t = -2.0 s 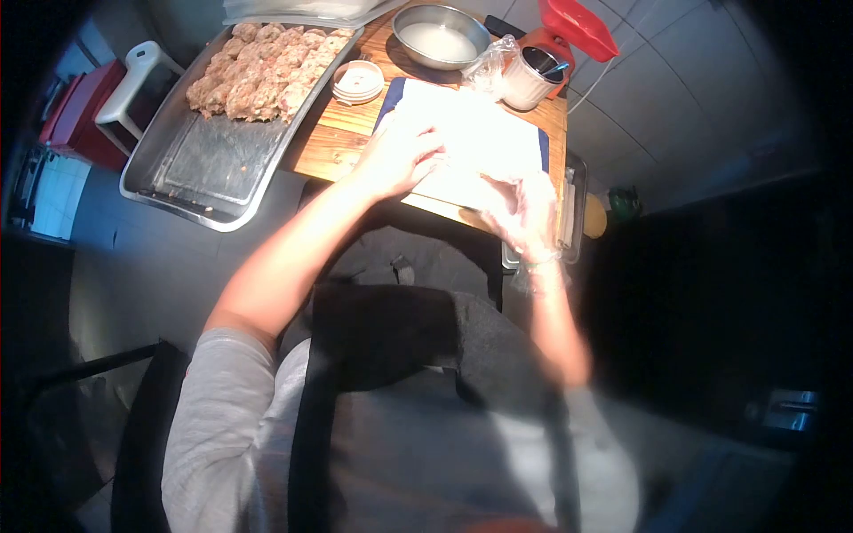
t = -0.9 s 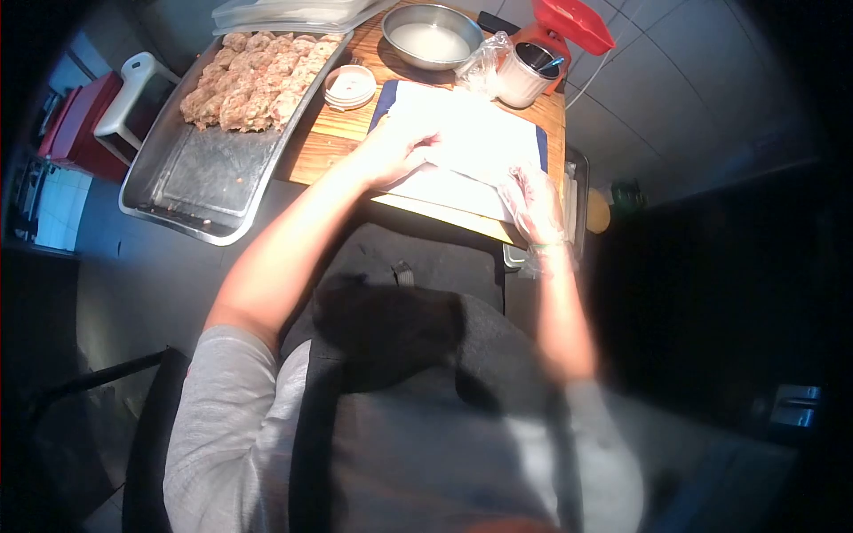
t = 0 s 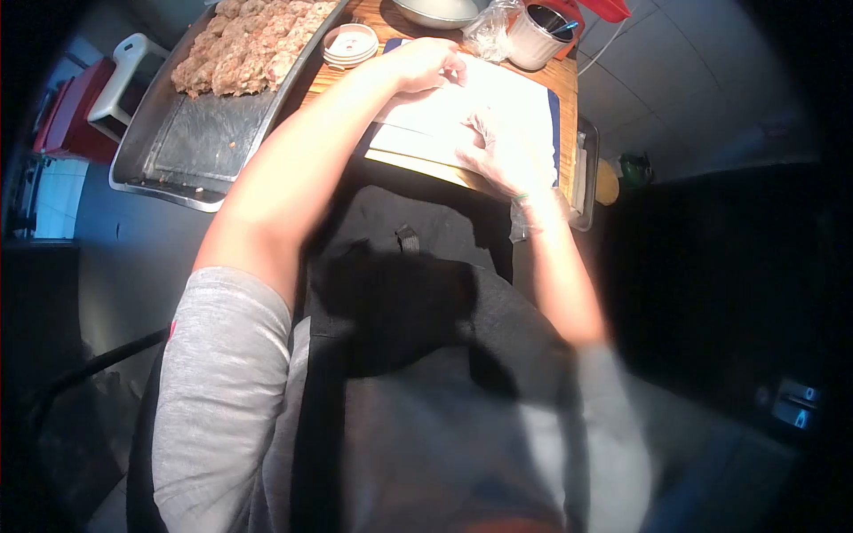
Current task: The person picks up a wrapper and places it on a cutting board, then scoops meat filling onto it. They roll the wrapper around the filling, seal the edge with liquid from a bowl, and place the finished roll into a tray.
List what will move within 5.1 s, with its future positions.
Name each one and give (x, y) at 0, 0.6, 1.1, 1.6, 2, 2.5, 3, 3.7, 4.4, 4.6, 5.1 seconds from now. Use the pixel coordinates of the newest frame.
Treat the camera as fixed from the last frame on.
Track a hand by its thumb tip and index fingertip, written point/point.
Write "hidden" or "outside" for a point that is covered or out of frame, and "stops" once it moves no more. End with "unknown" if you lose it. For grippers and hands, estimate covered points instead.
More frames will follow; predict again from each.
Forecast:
white spring roll wrapper with filling: (456, 117) (439, 96) (452, 97) (456, 116) (458, 110) (459, 122) (460, 123) (462, 132) (456, 143) (456, 132) (453, 141)
left hand: (444, 84)/(459, 80) (437, 80)/(461, 76) (441, 81)/(472, 80) (457, 85)/(494, 86) (457, 87)/(494, 87) (456, 88)/(494, 87) (456, 87)/(494, 87) (445, 124)/(461, 93) (439, 149)/(448, 126) (448, 151)/(457, 129) (426, 157)/(441, 125)
right hand: (462, 147)/(471, 127) (421, 131)/(432, 120) (407, 137)/(413, 116) (473, 153)/(482, 138) (441, 148)/(447, 129) (501, 171)/(500, 143) (519, 180)/(523, 158) (503, 176)/(520, 160) (493, 176)/(502, 149) (474, 175)/(483, 149) (481, 176)/(494, 156)

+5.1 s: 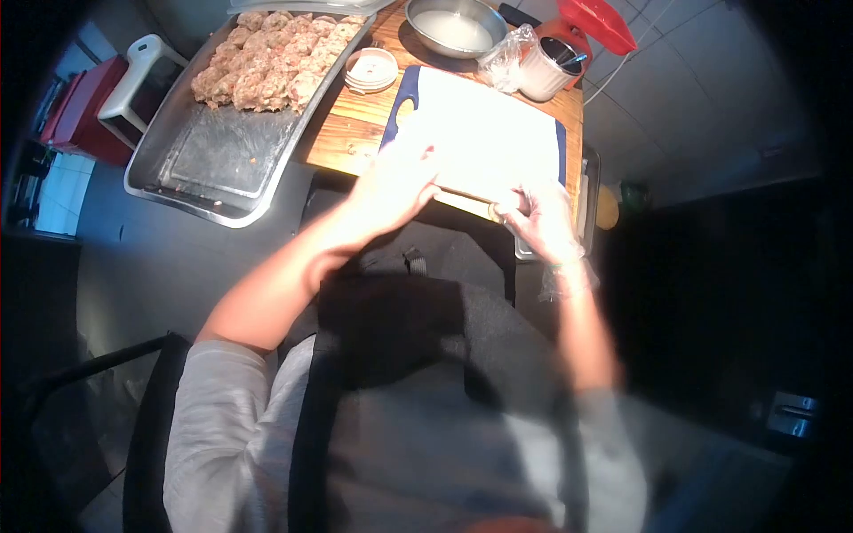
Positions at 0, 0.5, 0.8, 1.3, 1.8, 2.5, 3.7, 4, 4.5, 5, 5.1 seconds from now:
white spring roll wrapper with filling: (469, 171) (470, 166) (471, 175) (470, 175) (473, 168) (481, 146) (489, 129) (493, 126) (484, 163) (454, 176) (449, 178)
left hand: (444, 186)/(459, 155) (472, 179)/(481, 163) (436, 185)/(443, 169) (420, 178)/(419, 162) (454, 176)/(461, 161) (474, 151)/(478, 135) (484, 132)/(486, 123) (484, 132)/(487, 121) (469, 152)/(479, 140) (374, 245)/(386, 215) (262, 238)/(258, 212)
right hand: (494, 205)/(507, 186) (482, 202)/(496, 184) (511, 210)/(522, 193) (517, 210)/(523, 192) (493, 187)/(491, 170) (497, 174)/(492, 152) (500, 133)/(495, 128) (502, 129)/(495, 124) (498, 165)/(495, 165) (486, 190)/(487, 160) (490, 191)/(492, 161)

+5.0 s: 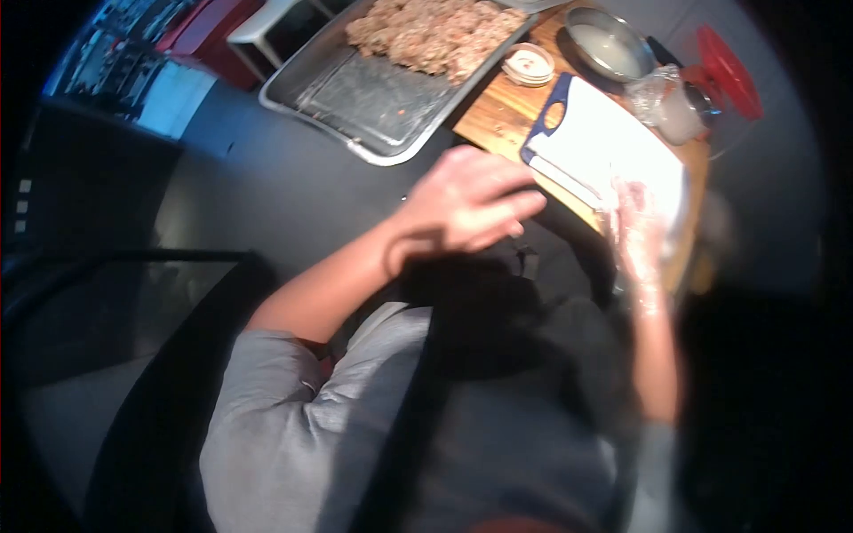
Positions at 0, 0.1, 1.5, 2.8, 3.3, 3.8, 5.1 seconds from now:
white spring roll wrapper with filling: (586, 188) (581, 189) (611, 202) stops
left hand: (508, 222)/(530, 197) (405, 179)/(413, 153) (595, 217)/(608, 199) (586, 216)/(603, 207) (590, 208)/(607, 204) (588, 208)/(605, 204) (597, 193)/(608, 183)
right hand: (611, 211)/(620, 182) (614, 213)/(623, 185) (603, 55)/(586, 22) (641, 211)/(635, 191) (663, 220)/(655, 209) (659, 192)/(653, 174) (622, 215)/(626, 199)

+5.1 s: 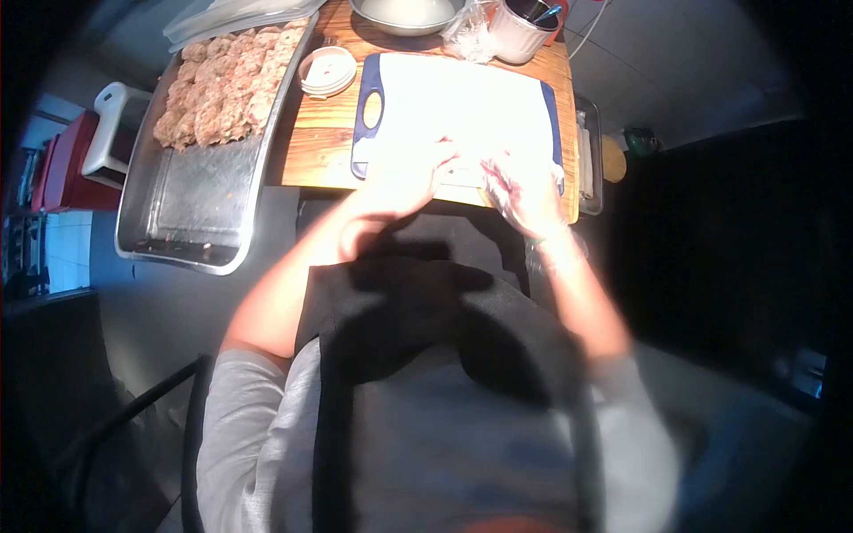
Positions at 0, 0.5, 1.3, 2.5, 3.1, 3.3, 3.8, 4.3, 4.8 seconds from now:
white spring roll wrapper with filling: (462, 168) (462, 123) (540, 62) (505, 114) (516, 115) (517, 124) (512, 129) (535, 117) (468, 83)
left hand: (447, 169)/(455, 151) (430, 116)/(431, 101) (567, 106)/(554, 87) (564, 60)/(546, 47) (575, 56)/(557, 50) (592, 70)/(578, 47) (591, 88)/(577, 64) (604, 159)/(586, 134) (521, 92)/(487, 15)
right hand: (486, 175)/(483, 157) (491, 137)/(490, 127) (648, 79)/(632, 34) (577, 53)/(571, 17) (665, 59)/(570, 16) (619, 67)/(545, 11) (584, 65)/(542, 28) (557, 38)/(498, 20) (451, 117)/(446, 69)

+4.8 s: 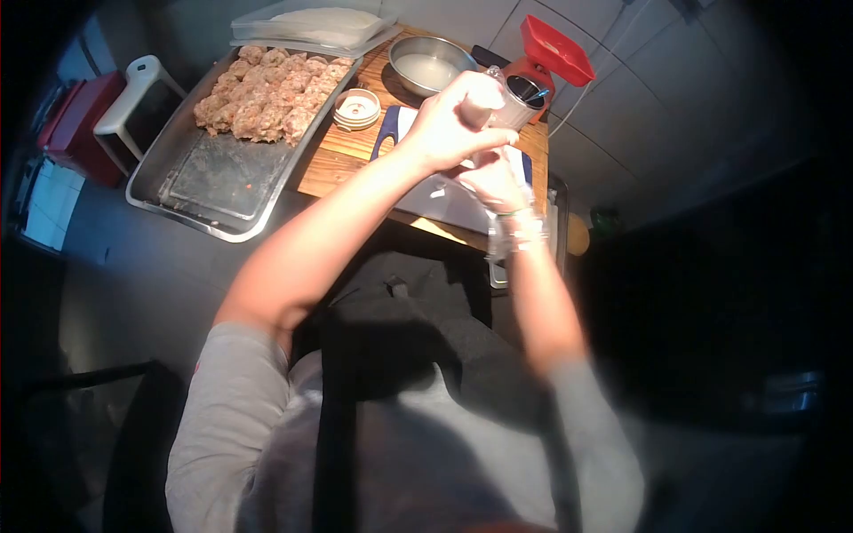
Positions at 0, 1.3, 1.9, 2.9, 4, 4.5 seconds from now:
white spring roll wrapper with filling: (473, 133) (484, 112) (490, 111) (464, 172) (552, 229) (562, 228)
left hand: (510, 142)/(496, 87) (527, 128)/(524, 103) (520, 135)/(520, 118) (407, 173)/(419, 133) (433, 188)/(437, 148) (433, 182)/(439, 140)
right hand: (455, 157)/(458, 123) (502, 98)/(505, 80) (508, 139)/(504, 115) (491, 201)/(488, 170) (543, 225)/(557, 227) (577, 150)/(605, 142)

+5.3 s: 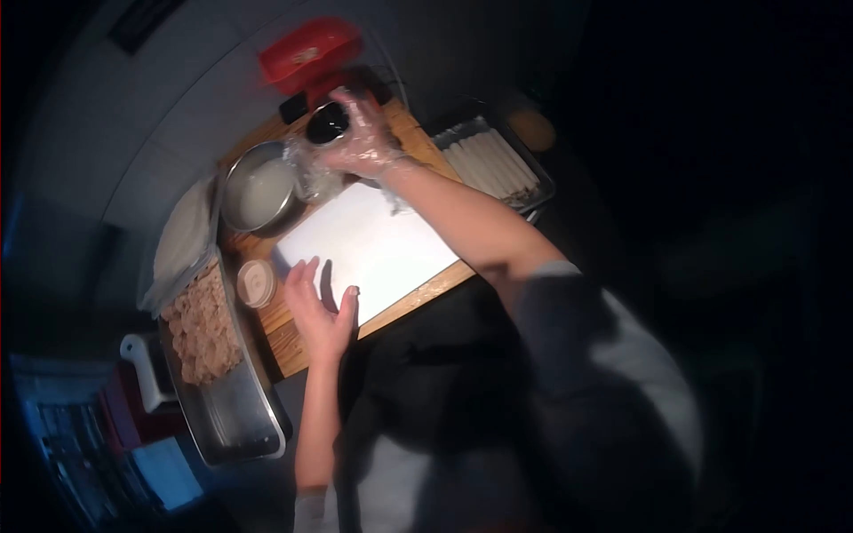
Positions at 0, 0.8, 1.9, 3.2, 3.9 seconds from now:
white ribbed steel-lined mug: (336, 133) (285, 421) outside hidden hidden
left hand: (350, 291)/(316, 261) (341, 293)/(323, 273) (359, 281)/(332, 254) (530, 266)/(517, 198) (349, 280)/(325, 249)
right hand: (315, 153)/(337, 94) (285, 469)/(100, 395) unknown

